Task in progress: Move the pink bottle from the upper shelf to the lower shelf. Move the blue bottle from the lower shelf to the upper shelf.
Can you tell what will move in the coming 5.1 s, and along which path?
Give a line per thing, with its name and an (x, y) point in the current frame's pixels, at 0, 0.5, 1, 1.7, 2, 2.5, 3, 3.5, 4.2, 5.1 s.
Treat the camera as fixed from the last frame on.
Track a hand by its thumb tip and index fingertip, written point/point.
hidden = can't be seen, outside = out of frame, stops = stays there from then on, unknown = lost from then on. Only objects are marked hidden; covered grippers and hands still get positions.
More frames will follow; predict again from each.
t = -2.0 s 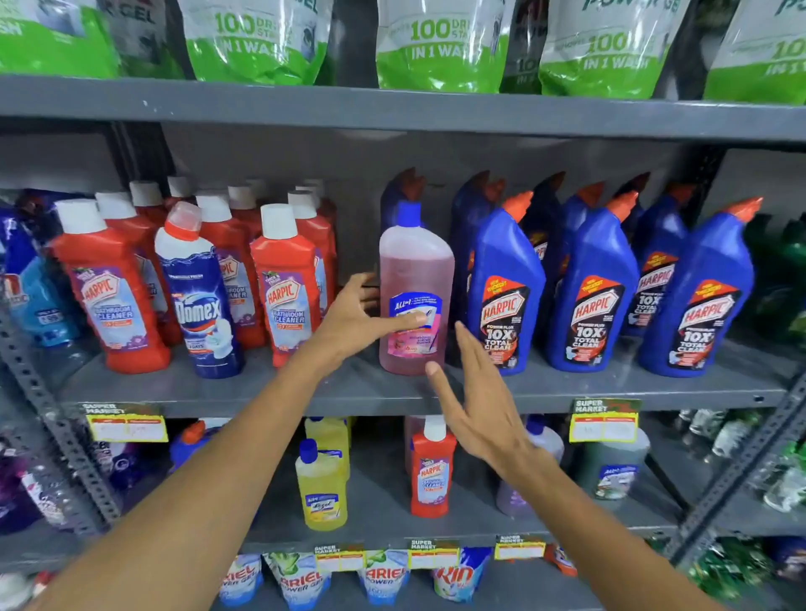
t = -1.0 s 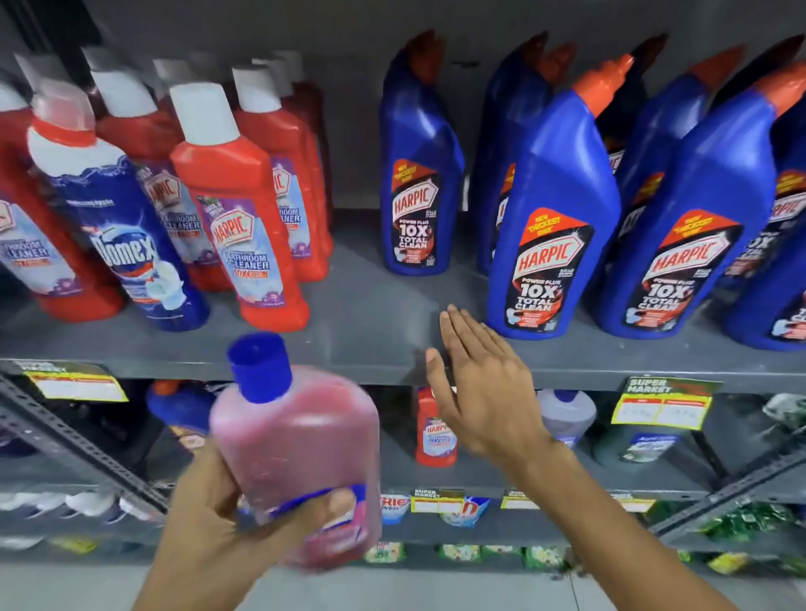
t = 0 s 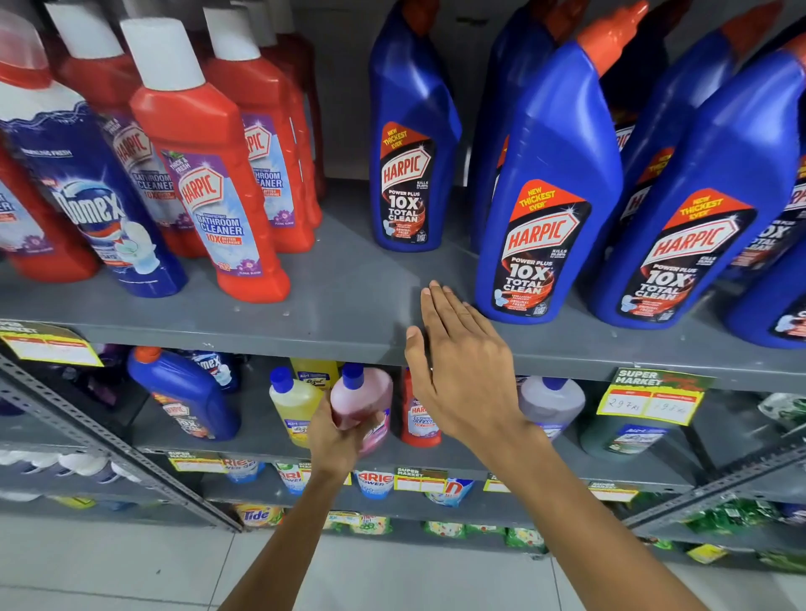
blue Harpic bottle with orange cap: (185, 396) (185, 396) (185, 396) (185, 396) (185, 396) (165, 390) (131, 426) (171, 311) (377, 182) (386, 192)
left hand: (379, 418)/(345, 393) (378, 414)/(347, 389) (376, 418)/(346, 389) (240, 506)/(228, 494) (167, 455)/(156, 430) (193, 421)/(193, 397) (169, 468)/(174, 434) (231, 431)/(237, 334) (398, 242)/(374, 179) (303, 311)/(276, 275)
right hand: (418, 329)/(436, 292) (417, 329)/(436, 292) (418, 329)/(435, 293) (277, 498)/(277, 442) (226, 454)/(247, 417) (238, 443)/(258, 417) (233, 463)/(243, 421) (418, 361)/(429, 315) (431, 342)/(448, 311) (385, 368)/(405, 323)

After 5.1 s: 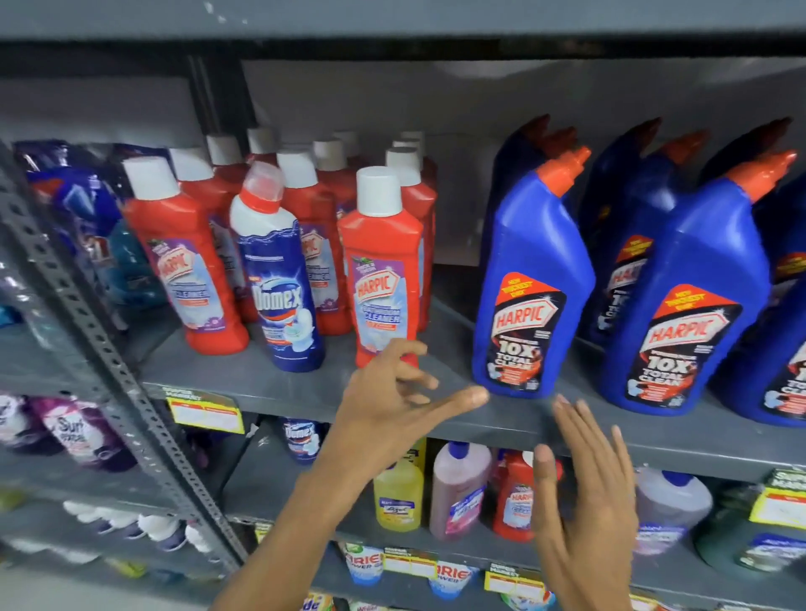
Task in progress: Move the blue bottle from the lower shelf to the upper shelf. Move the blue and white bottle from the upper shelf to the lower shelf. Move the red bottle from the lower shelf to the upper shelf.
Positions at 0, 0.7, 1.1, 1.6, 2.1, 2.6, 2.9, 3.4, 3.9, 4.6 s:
blue and white Domex bottle: (277, 275) (281, 272) (163, 318) (251, 489) (268, 463) (274, 460) stops
red Harpic bottle with white cap: (520, 496) (520, 496) (520, 496) (520, 496) (520, 496) (520, 496) (520, 496) (520, 496) (521, 498) (427, 480)
left hand: (474, 397)/(427, 358) (293, 310)/(275, 265) (196, 389)/(182, 319) (261, 524)/(259, 461) (272, 495)/(268, 459) (275, 495)/(275, 454) (285, 531)/(258, 531) (539, 551)/(499, 492) (529, 523)/(507, 483) (435, 520)/(417, 467)
right hand: (535, 455)/(546, 409) (301, 398)/(331, 367) (308, 395)/(332, 366) (308, 388)/(330, 362) (305, 385)/(327, 362) (304, 386)/(324, 360) (350, 471)/(352, 429) (566, 560)/(583, 528) (558, 562)/(567, 527) (502, 511)/(499, 460)

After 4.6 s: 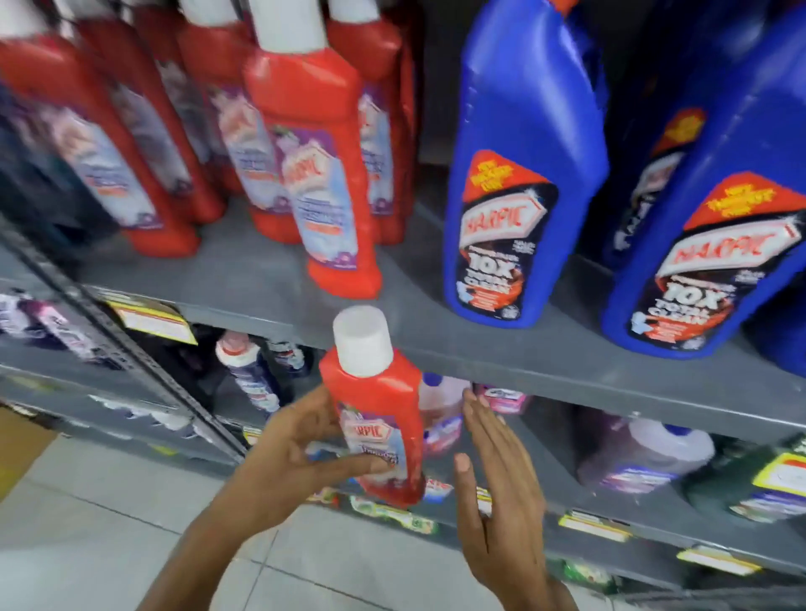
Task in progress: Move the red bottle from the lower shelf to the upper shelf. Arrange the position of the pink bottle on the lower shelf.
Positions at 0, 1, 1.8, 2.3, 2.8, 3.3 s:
pink Lizol bottle with blue cap: (441, 412) (441, 412) (441, 412) (441, 412) (441, 412) (472, 429)
red Harpic bottle with white cap: (374, 409) (199, 160) (224, 157) (264, 248) stops
left hand: (374, 453)/(364, 396) (188, 214)/(192, 149) (211, 218)/(207, 147) (172, 369)/(167, 354) (455, 456)/(423, 423) (463, 453)/(453, 411)
right hand: (458, 448)/(463, 395) (272, 307)/(286, 283) (269, 307)/(283, 285) (373, 449)/(375, 413) (520, 480)/(538, 455) (526, 486)/(546, 459)

